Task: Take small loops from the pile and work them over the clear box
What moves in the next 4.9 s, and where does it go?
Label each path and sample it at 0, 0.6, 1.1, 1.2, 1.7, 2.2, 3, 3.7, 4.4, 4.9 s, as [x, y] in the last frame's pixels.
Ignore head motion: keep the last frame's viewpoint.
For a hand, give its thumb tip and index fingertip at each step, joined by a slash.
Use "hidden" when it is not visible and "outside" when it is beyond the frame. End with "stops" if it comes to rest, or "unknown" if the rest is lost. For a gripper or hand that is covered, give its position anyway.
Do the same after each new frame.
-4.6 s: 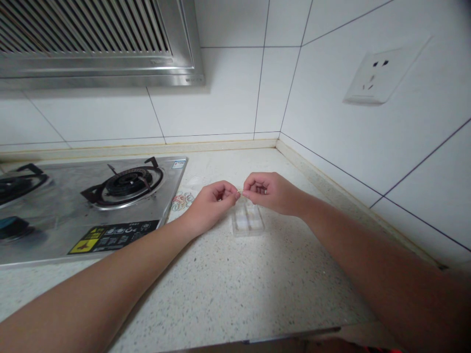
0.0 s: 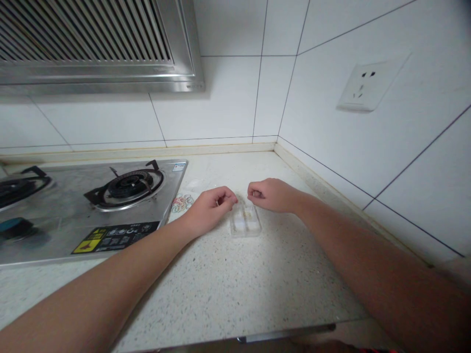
left hand: [235, 200]/[235, 206] [233, 209]/[236, 212] [230, 209]/[232, 211] [227, 205]/[228, 206] [181, 192]/[183, 192] [181, 200]/[181, 199] [179, 201]/[183, 200] [178, 199]/[181, 200] [183, 197]/[181, 196] [182, 196]/[182, 195]

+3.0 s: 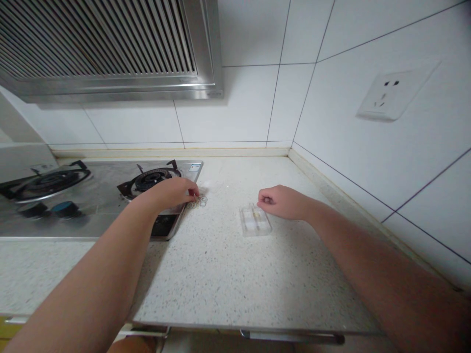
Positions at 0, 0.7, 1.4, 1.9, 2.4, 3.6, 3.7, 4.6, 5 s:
small pale green rubber band: hidden hidden [199, 194] [200, 194] [201, 195] [245, 199] stops
left hand: [194, 198]/[197, 198] [193, 197]/[195, 198] [198, 195]/[196, 194] [197, 195]/[197, 193] [198, 195]/[198, 194] [242, 201]/[242, 202] [241, 199]/[242, 199] [245, 202]/[244, 202] [246, 203]/[242, 203]
right hand: [261, 205]/[266, 208] [258, 204]/[265, 207] [259, 204]/[265, 207] [259, 205]/[265, 208] [259, 205]/[265, 208] [256, 198]/[255, 201] [254, 198]/[253, 200] [251, 201]/[252, 202] [251, 201]/[252, 202]

